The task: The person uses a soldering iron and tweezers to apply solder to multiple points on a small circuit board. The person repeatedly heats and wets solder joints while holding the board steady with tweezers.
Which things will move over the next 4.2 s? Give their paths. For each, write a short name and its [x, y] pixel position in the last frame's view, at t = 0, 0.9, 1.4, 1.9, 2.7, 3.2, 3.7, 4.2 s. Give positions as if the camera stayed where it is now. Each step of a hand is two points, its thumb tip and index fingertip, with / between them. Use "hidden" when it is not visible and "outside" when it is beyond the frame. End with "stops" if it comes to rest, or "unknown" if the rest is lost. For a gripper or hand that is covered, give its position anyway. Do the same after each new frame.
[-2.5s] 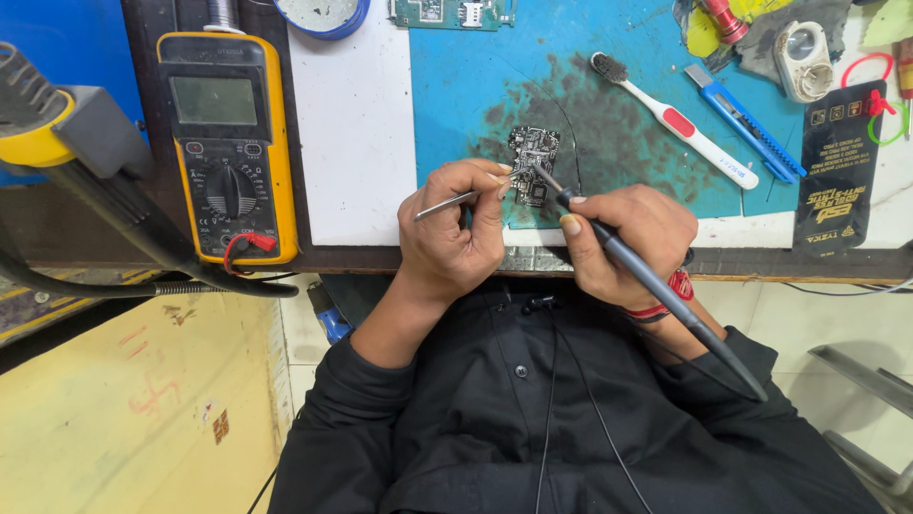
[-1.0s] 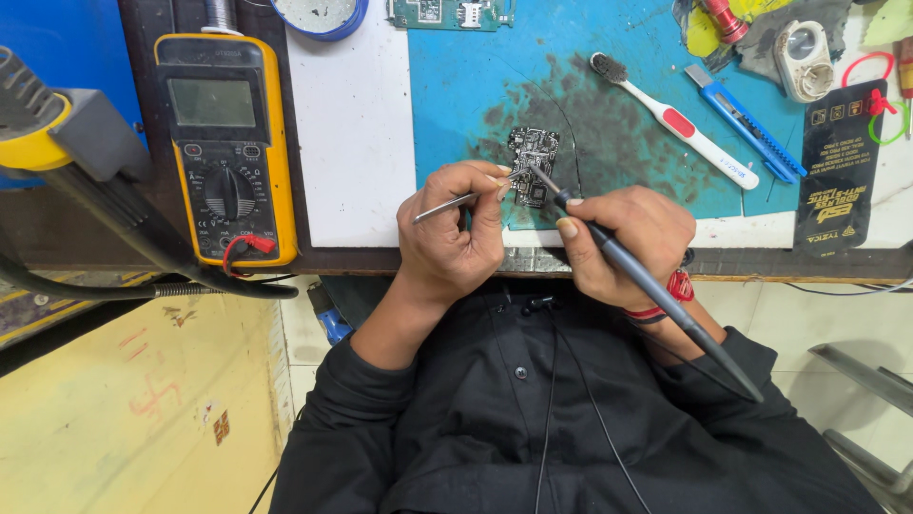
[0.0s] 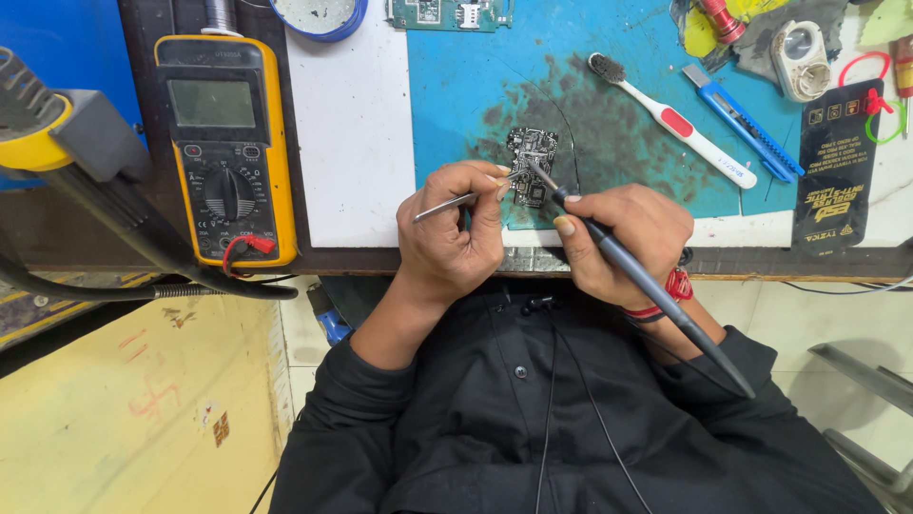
grey-handled soldering iron: [618, 256] [617, 254] [620, 258] [628, 257] [627, 254] [591, 228] [574, 226] [562, 211]
thin metal tweezers: [462, 200] [459, 200] [456, 198] [455, 198] [456, 198] [457, 198] [437, 199] [426, 197]
left hand: [501, 180]/[482, 180] [499, 181]/[479, 179] [495, 177]/[478, 177] [494, 177]/[477, 177] [495, 177]/[477, 176] [495, 181]/[478, 176] [469, 195]/[450, 183] [457, 186]/[434, 179]
right hand: [560, 212]/[576, 203] [559, 211]/[577, 200] [563, 213]/[578, 206] [570, 211]/[583, 207] [571, 208]/[582, 202] [538, 211]/[570, 166] [546, 206]/[559, 164] [505, 207]/[548, 131]

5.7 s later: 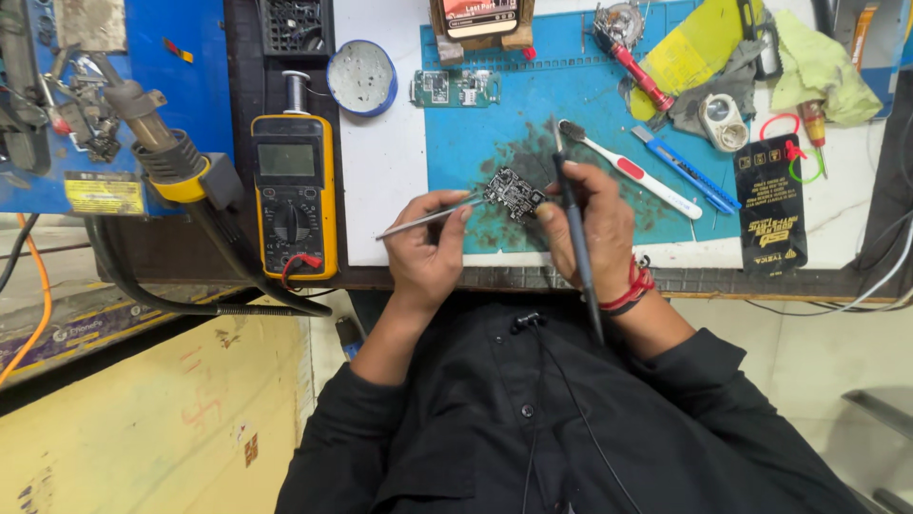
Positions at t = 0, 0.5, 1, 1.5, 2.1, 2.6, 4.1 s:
grey-handled soldering iron: [576, 231] [602, 260] [597, 263] [596, 264] [594, 265] [595, 264] [628, 243]
thin metal tweezers: [431, 217] [450, 211] [460, 217] stops
left hand: [465, 208]/[458, 196] [485, 202]/[475, 195] [496, 206]/[485, 200] stops
right hand: [540, 202]/[567, 164] [559, 225]/[566, 216] [552, 230]/[559, 222] [553, 232]/[560, 224] [553, 231]/[560, 223] [553, 232]/[557, 222] [572, 210]/[582, 199]

